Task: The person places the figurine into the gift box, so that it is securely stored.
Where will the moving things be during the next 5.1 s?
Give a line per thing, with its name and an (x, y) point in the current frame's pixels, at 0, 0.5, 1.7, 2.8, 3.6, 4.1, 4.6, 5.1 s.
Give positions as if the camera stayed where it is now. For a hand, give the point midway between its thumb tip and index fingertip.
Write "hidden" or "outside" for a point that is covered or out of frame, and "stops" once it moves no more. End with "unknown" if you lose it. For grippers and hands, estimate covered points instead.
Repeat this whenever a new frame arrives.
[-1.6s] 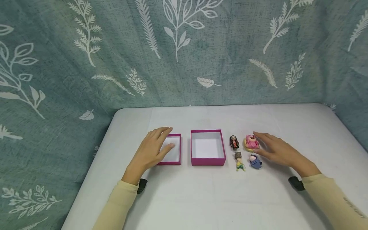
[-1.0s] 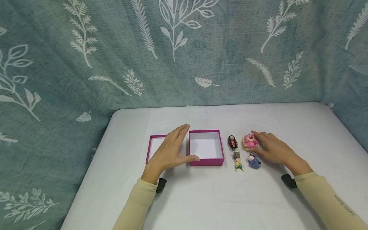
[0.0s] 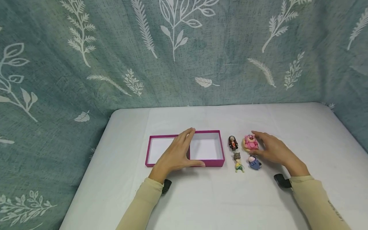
pink bear figurine on yellow base: (250, 143) (250, 143) (250, 143) (250, 143) (248, 136) (236, 142) (221, 142) (214, 143)
right hand: (253, 141) (252, 142) (251, 142) (252, 143) (251, 138) (238, 141) (224, 142) (217, 143)

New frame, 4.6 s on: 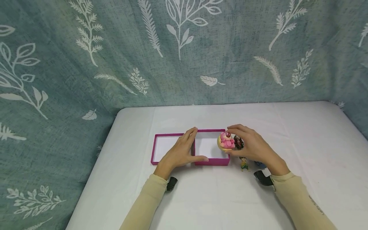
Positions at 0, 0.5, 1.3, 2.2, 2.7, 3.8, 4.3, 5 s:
pink bear figurine on yellow base: (226, 141) (219, 142) (219, 145) stops
right hand: (229, 141) (222, 142) stops

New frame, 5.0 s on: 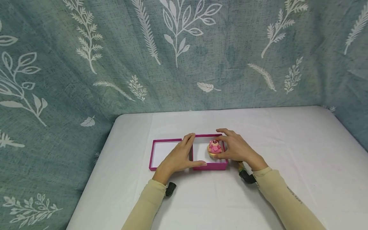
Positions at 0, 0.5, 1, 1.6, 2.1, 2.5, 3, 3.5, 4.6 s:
right hand: (218, 147) (217, 147) (217, 147) (217, 147) (217, 148) (217, 148) (217, 148) (217, 147) (229, 140)

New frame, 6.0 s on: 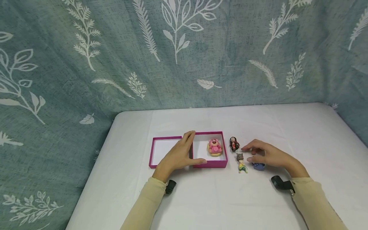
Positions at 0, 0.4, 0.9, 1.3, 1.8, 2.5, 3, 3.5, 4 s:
small blue figurine: (258, 165) (258, 165) (258, 165) (258, 165) (258, 165) (257, 163) (257, 161) (256, 160) (252, 157)
right hand: (247, 153) (248, 160) (253, 159) (257, 160) (257, 161) (256, 160) (256, 157) (255, 156) (253, 154)

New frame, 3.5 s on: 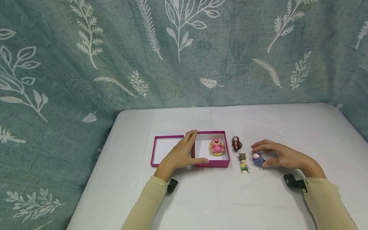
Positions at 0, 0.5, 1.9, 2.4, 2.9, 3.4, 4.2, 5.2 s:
small blue figurine: (259, 160) (256, 157) (224, 145) (210, 149) (211, 151) (212, 152) (213, 153) (215, 154)
right hand: (258, 156) (255, 154) (226, 143) (213, 147) (213, 149) (214, 151) (216, 152) (217, 153)

